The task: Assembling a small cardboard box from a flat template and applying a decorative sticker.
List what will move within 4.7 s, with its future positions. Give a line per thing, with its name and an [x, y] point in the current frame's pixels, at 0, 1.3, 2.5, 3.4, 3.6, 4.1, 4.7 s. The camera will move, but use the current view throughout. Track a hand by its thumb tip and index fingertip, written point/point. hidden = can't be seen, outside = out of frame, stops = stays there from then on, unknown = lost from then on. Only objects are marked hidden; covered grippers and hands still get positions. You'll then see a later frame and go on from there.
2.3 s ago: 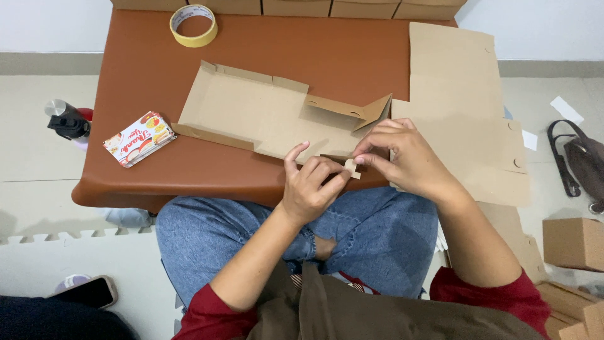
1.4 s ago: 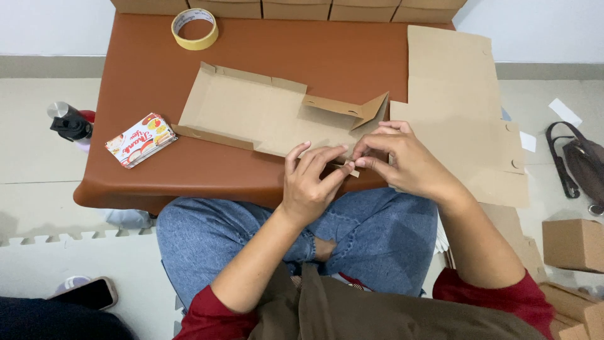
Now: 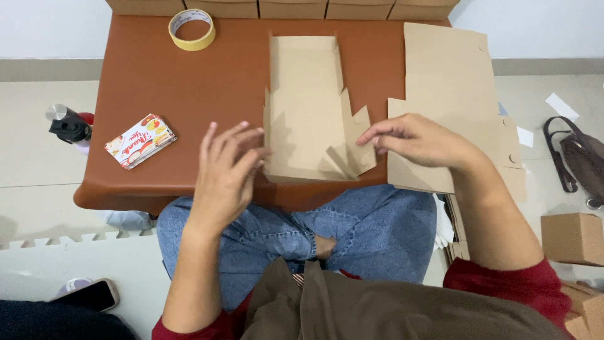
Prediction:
brown cardboard box folded from a template: [310, 111] [290, 112] [290, 111] [301, 109] stops
left hand: [265, 159]/[269, 155] [284, 178]/[281, 182] [299, 164]/[294, 153] [293, 167]/[295, 173] [293, 170]/[294, 177] [294, 165]/[295, 172] [288, 167]/[288, 171]
right hand: [380, 139]/[360, 144] [297, 180]/[302, 190] [336, 140]/[329, 129] [301, 146]/[308, 148] [299, 151]/[305, 152] [297, 152]/[302, 154] [296, 155]/[300, 155]

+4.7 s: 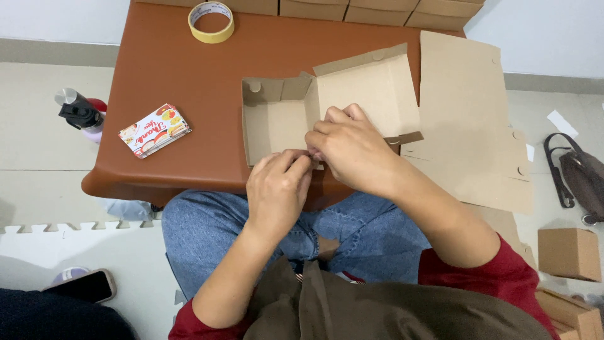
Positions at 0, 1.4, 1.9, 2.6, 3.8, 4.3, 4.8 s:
brown cardboard box folded from a template: [321, 109] [318, 102] [326, 87] [311, 85] [322, 106] stops
left hand: [306, 166]/[307, 170] [307, 164]/[304, 165] [302, 185]/[316, 164] [282, 119]/[277, 119] [334, 148]/[332, 146] [336, 150]/[333, 147] [340, 149]/[340, 147]
right hand: [314, 154]/[319, 155] [315, 152]/[317, 153] [370, 120]/[343, 100] [325, 151]/[317, 146] [340, 163]/[343, 172] [341, 160]/[343, 170] [345, 152]/[347, 162]

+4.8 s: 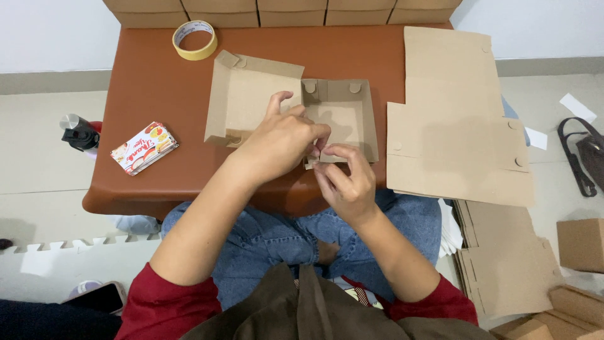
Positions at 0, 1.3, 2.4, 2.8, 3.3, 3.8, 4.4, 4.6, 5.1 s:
brown cardboard box folded from a template: [294, 111] [300, 107] [303, 125] [307, 124] [309, 124] [307, 121] [307, 121] [307, 121] [300, 115]
left hand: [316, 153]/[316, 150] [236, 161]/[218, 121] [269, 168]/[260, 163] [276, 163]/[266, 165] [275, 162]/[269, 170] [280, 165]/[272, 174] [278, 169]/[273, 177] [283, 182]/[277, 179] [285, 182]/[279, 181]
right hand: [317, 156]/[320, 166] [322, 155]/[326, 155] [283, 174]/[279, 175] [282, 175]/[282, 177] [283, 176]/[283, 177] [284, 172]/[288, 180] [282, 175]/[286, 179] [286, 177]/[288, 179] [291, 176]/[292, 171]

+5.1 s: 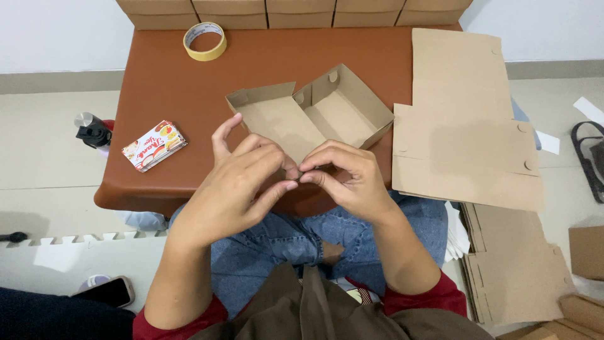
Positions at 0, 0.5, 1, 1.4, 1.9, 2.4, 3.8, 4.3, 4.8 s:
brown cardboard box folded from a template: [310, 115] [317, 140] [343, 134] [342, 131] [342, 133] [341, 132] [334, 105] [323, 91] [326, 89]
left hand: [294, 181]/[288, 180] [257, 203]/[258, 138] [354, 194]/[351, 189] [350, 182]/[345, 185] [346, 196]/[343, 200] [341, 195]/[344, 199] [303, 184]/[283, 163] [337, 164]/[340, 149] [281, 159]/[279, 138]
right hand: [299, 175]/[301, 170] [360, 182]/[352, 191] [450, 139]/[424, 116] [371, 179]/[367, 174] [366, 193]/[356, 184] [366, 194]/[362, 192] [424, 90]/[414, 95] [331, 187]/[333, 125] [325, 169]/[336, 137]

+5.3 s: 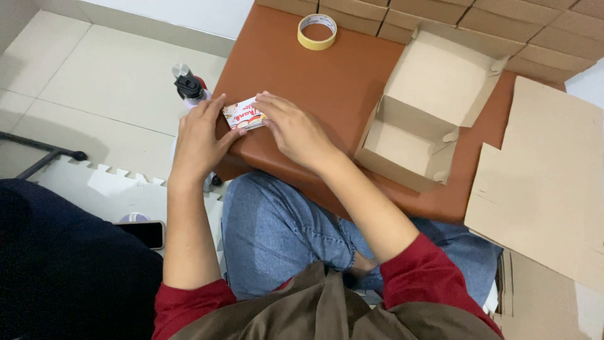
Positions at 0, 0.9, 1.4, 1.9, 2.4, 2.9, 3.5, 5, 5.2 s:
brown cardboard box folded from a template: [429, 111] [429, 111] [429, 111] [429, 111] [429, 111] [429, 111] [429, 111] [429, 138] [428, 139]
colorful Thank You sticker: [247, 113] [248, 113] [287, 92] [413, 112] [439, 123] [403, 145] [405, 143] [421, 140] [421, 140]
left hand: [245, 132]/[224, 97] [241, 133]/[225, 97] [271, 116]/[272, 114] [379, 101]/[378, 108] [411, 117]/[418, 94] [379, 133]/[387, 140] [387, 132]/[390, 133] [361, 142]/[388, 97] [366, 146]/[389, 91]
right hand: [264, 123]/[252, 108] [250, 106]/[249, 102] [295, 98]/[299, 88] [447, 124]/[467, 113] [458, 144]/[478, 114] [421, 150]/[422, 141] [426, 138]/[425, 141] [466, 181]/[494, 123] [451, 184]/[483, 126]

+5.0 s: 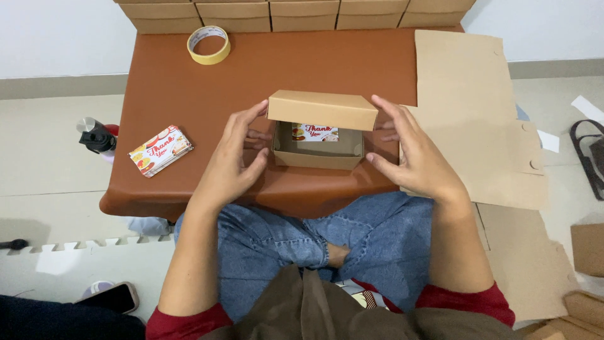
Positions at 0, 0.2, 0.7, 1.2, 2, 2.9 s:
brown cardboard box folded from a template: [321, 127] [319, 129] [317, 128] [314, 130] [316, 128] outside
left hand: [261, 152]/[266, 102] [266, 154]/[262, 96] [268, 153]/[278, 126] [272, 157]/[265, 121] [285, 164]/[277, 141] [354, 19]/outside
right hand: [372, 156]/[373, 95] [358, 165]/[363, 101] [354, 159]/[356, 125] [350, 169]/[349, 130] [351, 166]/[352, 139] [451, 30]/[455, 13]

